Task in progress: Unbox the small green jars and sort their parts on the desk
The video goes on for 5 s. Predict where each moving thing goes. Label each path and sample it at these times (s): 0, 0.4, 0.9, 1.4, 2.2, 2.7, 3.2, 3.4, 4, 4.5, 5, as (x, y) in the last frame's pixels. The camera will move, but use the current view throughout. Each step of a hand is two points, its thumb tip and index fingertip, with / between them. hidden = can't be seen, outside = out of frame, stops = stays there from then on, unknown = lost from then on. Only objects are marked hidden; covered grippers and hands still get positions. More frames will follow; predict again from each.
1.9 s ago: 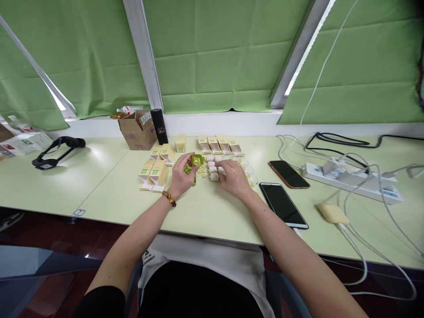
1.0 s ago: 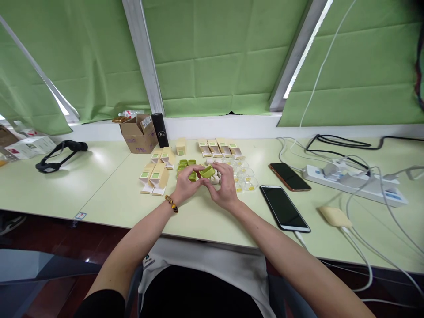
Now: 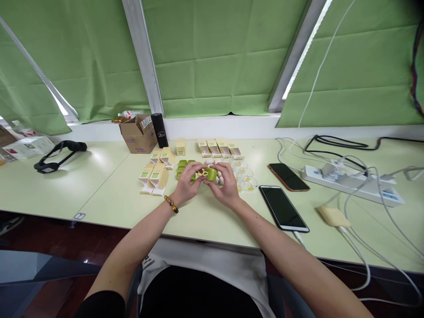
green square jar lid: (211, 175) (210, 174) (210, 176) (209, 177) (208, 172) (206, 173) (207, 177) (208, 177) (208, 174) (197, 163) (188, 160)
left hand: (205, 176)/(207, 168) (205, 176)/(206, 171) (204, 174)/(204, 174) (204, 175)/(205, 177) (208, 178)/(207, 164) (207, 177)/(205, 167) (206, 179)/(210, 170) (205, 179)/(210, 170) (205, 177)/(207, 168) (197, 168)/(194, 159) (189, 160)/(185, 157)
right hand: (205, 180)/(210, 167) (206, 180)/(209, 166) (205, 181)/(207, 168) (205, 182)/(206, 169) (211, 177)/(212, 162) (215, 176)/(209, 170) (214, 174)/(210, 175) (214, 174)/(210, 176) (214, 175)/(210, 178) (213, 175)/(210, 178) (205, 179)/(202, 181)

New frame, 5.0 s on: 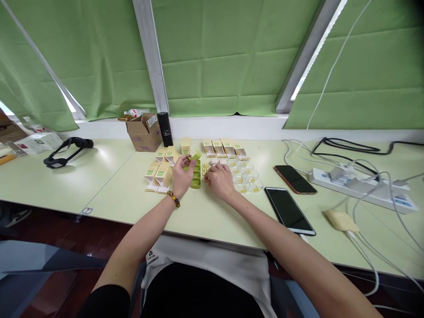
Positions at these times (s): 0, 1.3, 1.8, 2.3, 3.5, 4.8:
green square jar lid: (195, 159) (189, 152) (184, 183) (186, 183) (185, 183) hidden
cream carton with green label: (185, 148) (185, 148) (185, 148) (185, 148) (187, 147) (212, 171)
left hand: (195, 160)/(191, 156) (187, 152)/(186, 157) (182, 187)/(181, 190) (183, 187)/(182, 187) (192, 154)/(188, 148) (199, 168)/(201, 163)
right hand: (210, 179)/(207, 181) (204, 193)/(203, 195) (201, 193)/(196, 192) (200, 193)/(196, 191) (200, 199)/(199, 201) (210, 180)/(216, 162)

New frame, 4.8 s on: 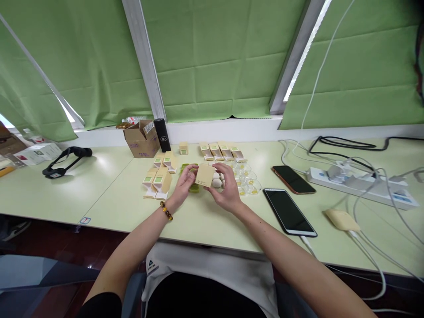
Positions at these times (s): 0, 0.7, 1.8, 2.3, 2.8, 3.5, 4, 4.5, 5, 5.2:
cream carton with green label: (205, 176) (199, 174) (205, 178) (205, 179) (206, 176) (203, 177) (195, 176) (187, 166) (185, 166) (196, 171)
small clear jar: hidden hidden hidden hidden hidden hidden (209, 176) (208, 201) stops
green jar lid with white insert: hidden hidden hidden hidden hidden hidden (214, 174) (209, 195) stops
left hand: (195, 173)/(198, 168) (199, 180)/(196, 167) (200, 184)/(208, 174) (201, 186)/(204, 172) (202, 185)/(207, 170) (198, 184)/(209, 171) (194, 180)/(201, 166) (186, 170)/(178, 155) (182, 166)/(192, 161) (189, 170)/(198, 167)
right hand: (208, 185)/(212, 166) (214, 183)/(218, 168) (209, 186)/(210, 168) (219, 178)/(221, 165) (226, 174)/(218, 166) (208, 178)/(210, 180) (220, 170)/(223, 172) (208, 191)/(211, 192) (208, 183)/(207, 182) (204, 182)/(203, 177)

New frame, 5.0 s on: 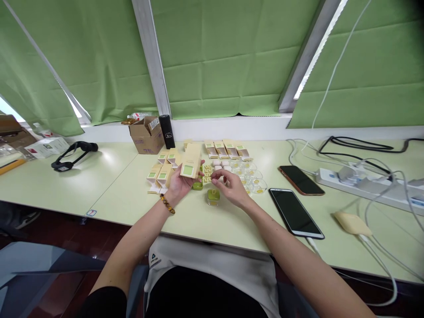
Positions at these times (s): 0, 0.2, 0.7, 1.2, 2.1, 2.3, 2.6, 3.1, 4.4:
cream carton with green label: (191, 163) (202, 168) (215, 164) (213, 165) (210, 166) (211, 166) (212, 166) (213, 165) (218, 171)
left hand: (187, 163)/(197, 158) (194, 167)/(202, 164) (203, 178)/(205, 162) (208, 180)/(205, 164) (206, 180)/(203, 165) (204, 181)/(203, 165) (206, 184)/(204, 165) (208, 180)/(205, 165) (203, 174)/(206, 176)
right hand: (212, 181)/(212, 179) (209, 179)/(208, 174) (219, 169)/(215, 169) (216, 170)/(215, 170) (212, 176)/(214, 170) (212, 176)/(213, 170) (214, 173)/(213, 170) (216, 171)/(216, 170) (220, 169)/(220, 168)

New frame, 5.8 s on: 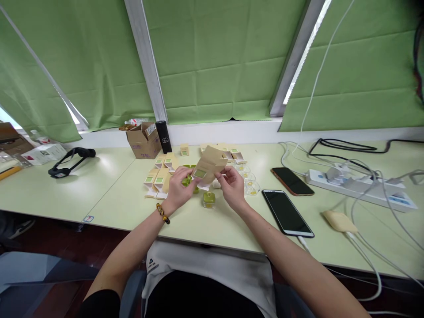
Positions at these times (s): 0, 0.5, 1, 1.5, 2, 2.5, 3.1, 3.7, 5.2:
cream carton with green label: (209, 166) (192, 145) (196, 154) stops
small clear jar: (209, 203) (209, 203) (209, 203) (209, 203) (209, 203) (210, 173) (213, 174) (214, 179) (209, 182)
green jar lid with white insert: (209, 197) (209, 197) (209, 197) (209, 197) (209, 196) (205, 171) (208, 172) (206, 177) (208, 177)
left hand: (202, 178)/(199, 175) (188, 144)/(186, 153) (196, 149)/(193, 153) (191, 153)/(192, 152) (209, 207)/(213, 189) (206, 173)/(205, 168) (202, 176)/(201, 168) (200, 177)/(203, 173) (192, 169)/(197, 172)
right hand: (216, 173)/(218, 173) (216, 172)/(214, 173) (216, 173)/(213, 174) (216, 173)/(215, 173) (221, 170)/(220, 170) (221, 168)/(218, 172) (212, 177)/(213, 173) (209, 185)/(214, 173) (214, 175)/(208, 174)

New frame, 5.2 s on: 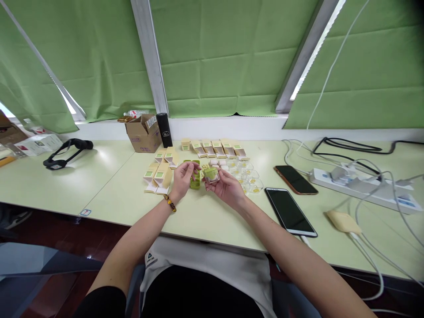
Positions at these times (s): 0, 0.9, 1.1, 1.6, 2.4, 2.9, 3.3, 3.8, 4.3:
small clear jar: (212, 178) (211, 178) (213, 178) (215, 175) (243, 164) (259, 196) stops
green jar lid with white insert: (211, 173) (205, 175) (202, 173) (193, 164) (192, 165) (193, 165) (193, 164) (199, 170) (208, 172)
left hand: (195, 164)/(199, 167) (204, 171)/(204, 174) (197, 166)/(198, 170) (187, 158)/(187, 165) (187, 158)/(187, 165) (187, 158)/(187, 164) (188, 159)/(187, 165) (198, 164)/(194, 169) (209, 172)/(205, 177)
right hand: (217, 171)/(211, 170) (203, 182)/(206, 170) (204, 181)/(208, 169) (211, 180)/(215, 168) (247, 168)/(249, 171) (268, 198)/(265, 202) (267, 191)/(263, 189) (200, 179)/(205, 163) (205, 179)/(210, 167)

